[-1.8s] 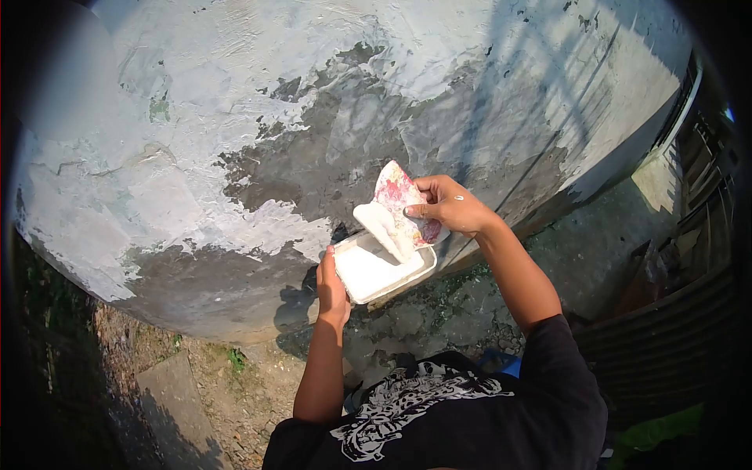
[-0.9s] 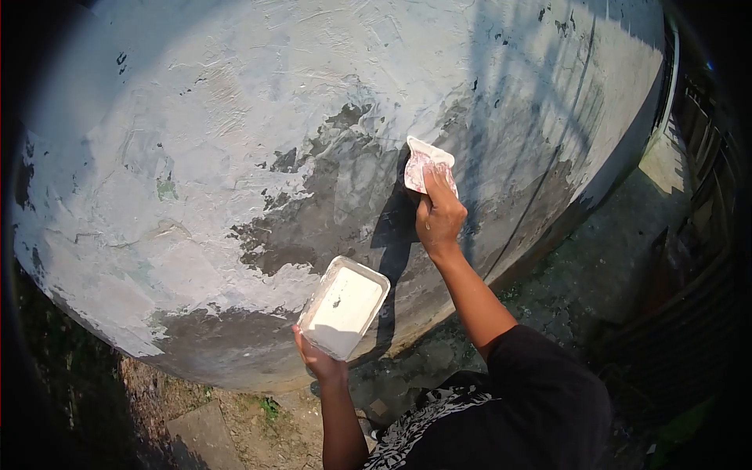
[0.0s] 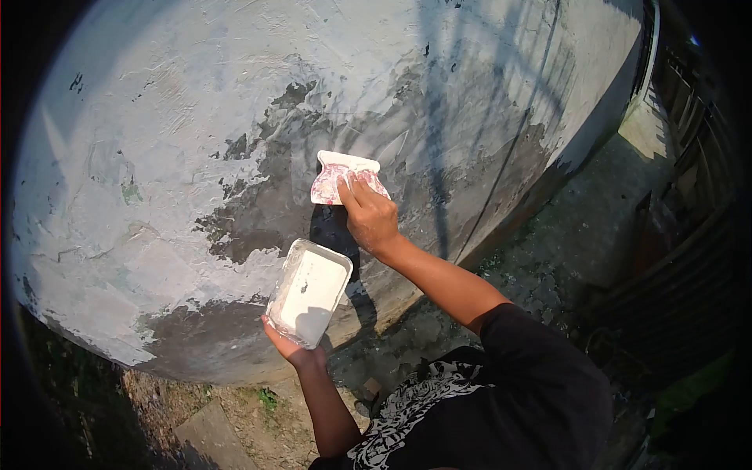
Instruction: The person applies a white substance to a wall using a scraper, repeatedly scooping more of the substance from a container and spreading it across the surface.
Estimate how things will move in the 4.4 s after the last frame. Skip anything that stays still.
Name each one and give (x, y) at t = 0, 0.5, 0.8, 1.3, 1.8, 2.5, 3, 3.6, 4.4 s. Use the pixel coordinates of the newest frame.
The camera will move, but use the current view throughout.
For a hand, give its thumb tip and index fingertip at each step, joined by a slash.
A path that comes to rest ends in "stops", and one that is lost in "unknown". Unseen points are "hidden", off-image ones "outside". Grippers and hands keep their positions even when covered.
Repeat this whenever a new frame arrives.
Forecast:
white rectangular putty container: (308, 294) (316, 291) (310, 291) (282, 313) (297, 299) (310, 294) (277, 298) (287, 315) (321, 318)
pink floral plastic scraper: (348, 179) (411, 135) (353, 212) (301, 118) (303, 154) (309, 75) (309, 197) (334, 243) (364, 218)
left hand: (262, 319)/(278, 296) (268, 311)/(285, 292) (264, 311)/(277, 295) (239, 341)/(251, 320) (248, 328)/(266, 302) (260, 322)/(276, 299) (235, 332)/(249, 303) (243, 344)/(258, 320) (275, 340)/(291, 320)
right hand: (355, 202)/(345, 181) (420, 163)/(421, 143) (370, 227)/(362, 209) (307, 144)/(286, 125) (317, 172)/(293, 156) (326, 91)/(300, 75) (328, 213)/(312, 200) (343, 259)/(328, 246) (371, 235)/(362, 218)

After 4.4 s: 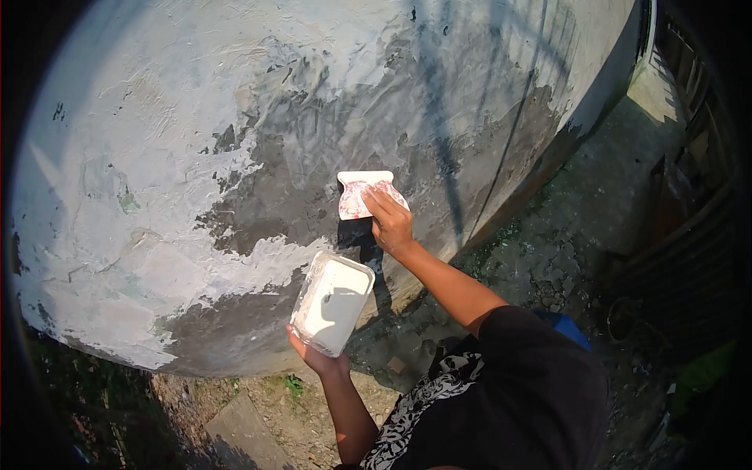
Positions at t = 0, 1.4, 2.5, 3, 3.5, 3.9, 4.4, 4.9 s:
white rectangular putty container: (333, 303) (382, 288) (355, 346) (389, 354) (395, 326) (330, 305) (262, 327) (259, 308)
pink floral plastic scraper: (368, 195) (486, 221) (347, 374) (385, 336) (447, 300) (370, 232) (269, 208) (273, 203)
left hand: (287, 330)/(302, 307) (324, 295)/(344, 282) (310, 341)/(330, 328) (343, 330)/(363, 325) (352, 312)/(374, 307) (279, 325)/(294, 307) (226, 354)/(238, 331) (215, 330)/(233, 311)
right hand: (378, 212)/(365, 195) (489, 230)/(487, 218) (368, 373)/(353, 364) (396, 346)/(391, 328) (459, 296)/(455, 278) (382, 223)/(375, 208) (276, 228)/(259, 212) (296, 226)/(275, 207)

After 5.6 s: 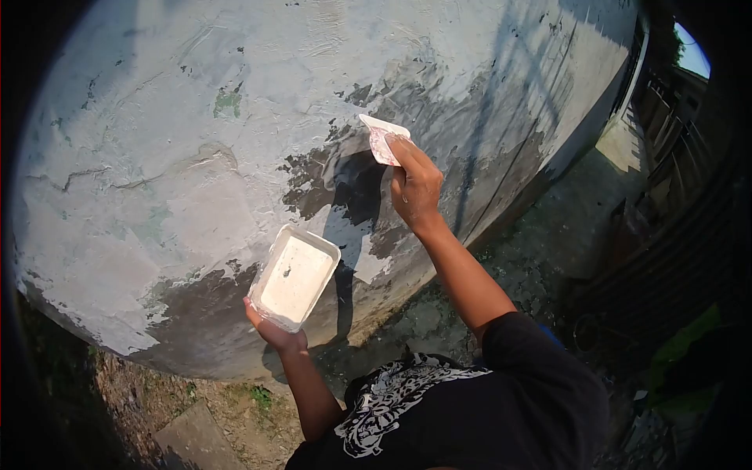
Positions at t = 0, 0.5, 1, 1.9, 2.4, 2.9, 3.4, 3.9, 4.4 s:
white rectangular putty container: (294, 278) (298, 286) (299, 286) (292, 292) (270, 312) (266, 325) (285, 307) (289, 307) hidden
pink floral plastic scraper: (385, 139) (356, 189) (356, 161) (329, 217) (318, 196) (400, 140) (353, 202) (357, 201) (409, 167)
left hand: (243, 302)/(261, 279) (247, 308)/(264, 284) (248, 308)/(264, 284) (241, 313)/(257, 291) (225, 339)/(239, 314) (220, 350)/(234, 330) (232, 317)/(253, 299) (240, 322)/(257, 308) unknown
right hand: (399, 162)/(392, 138) (370, 206)/(357, 187) (364, 186)/(354, 163) (348, 235)/(336, 216) (325, 213)/(313, 195) (406, 164)/(404, 147) (369, 216)/(366, 204) (367, 226)/(363, 203) (410, 190)/(415, 170)

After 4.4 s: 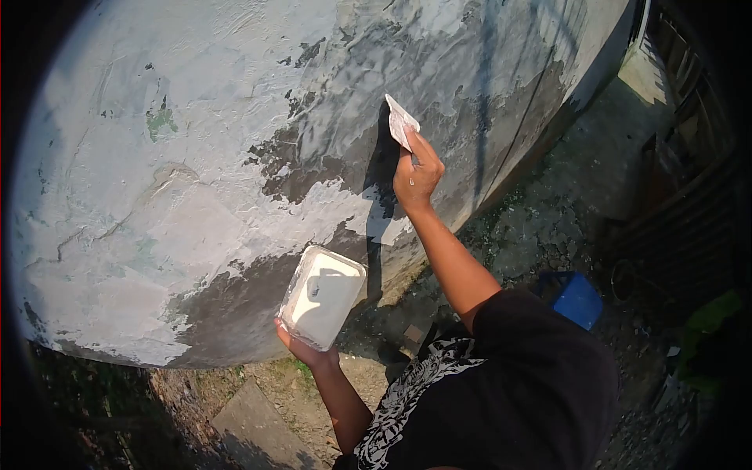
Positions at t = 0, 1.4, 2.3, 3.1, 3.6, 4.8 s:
white rectangular putty container: hidden (311, 315) (334, 294) (373, 291) (395, 321) (369, 375)
pink floral plastic scraper: (402, 122) (368, 182) (423, 163) (400, 210) (497, 243) (386, 371)
right hand: (408, 149)/(409, 126) (390, 205)/(385, 188) (429, 182)/(427, 169) (414, 222)/(410, 212) (505, 251)/(502, 238) (396, 376)/(384, 359)

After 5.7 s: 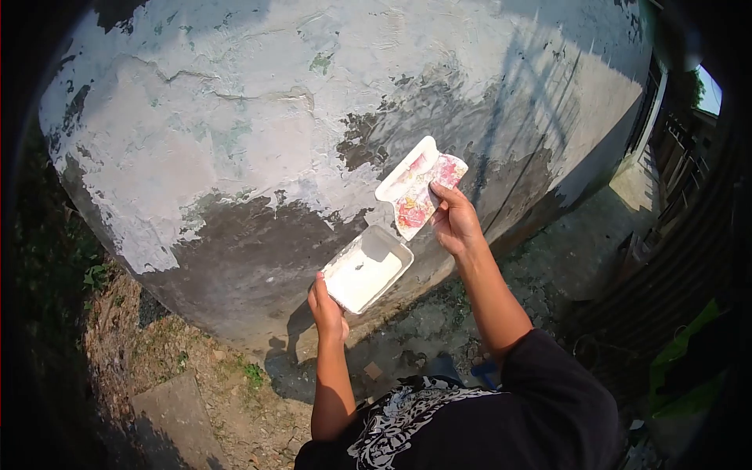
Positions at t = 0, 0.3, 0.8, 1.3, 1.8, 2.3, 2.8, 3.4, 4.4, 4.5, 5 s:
white rectangular putty container: (365, 269) (345, 247) (324, 257) (328, 258) (312, 260) (310, 260) (317, 260) (323, 259) stops
pink floral plastic scraper: (419, 187) (405, 139) (363, 169) (398, 111) (367, 159) (350, 174) (364, 145) (351, 156) (413, 100) (438, 89) (389, 109)
left hand: (316, 274)/(334, 269) (298, 257)/(314, 249) (282, 272)/(293, 263) (286, 271)/(296, 264) (271, 276)/(284, 266) (270, 276)/(283, 267) (278, 279)/(291, 267) (285, 276)/(299, 261) (281, 271)/(296, 258) unknown
right hand: (436, 182)/(432, 176) (410, 153)/(407, 141) (365, 186)/(355, 172) (400, 134)/(396, 112) (370, 169)/(367, 163) (347, 188)/(341, 174) (366, 165)/(359, 148) (348, 175)/(340, 158) (419, 120)/(417, 107) (432, 112)/(433, 102) (398, 126)/(394, 110)

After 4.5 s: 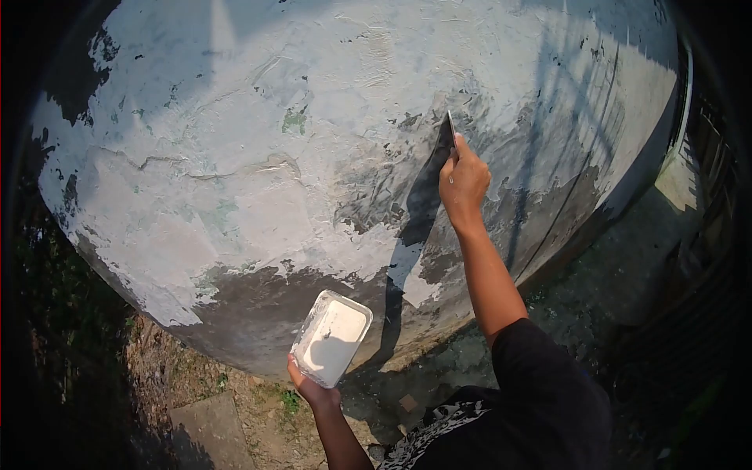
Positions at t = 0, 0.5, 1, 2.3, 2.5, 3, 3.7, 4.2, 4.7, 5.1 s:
white rectangular putty container: (332, 337) (331, 334) (330, 341) (343, 354) (340, 349) (360, 345) (385, 341) (398, 328) (396, 324) (408, 319)
pink floral plastic scraper: (452, 129) (388, 169) (367, 267) (437, 164) (368, 240) (463, 182) (458, 181) (502, 163) (491, 189) (449, 235)
right hand: (448, 163)/(448, 148) (403, 189)/(395, 171) (373, 278)/(367, 263) (435, 188)/(437, 170) (370, 257)/(361, 239) (460, 205)/(464, 183) (450, 201)/(457, 181) (501, 190)/(505, 169) (494, 213)/(495, 191) (459, 256)/(454, 236)

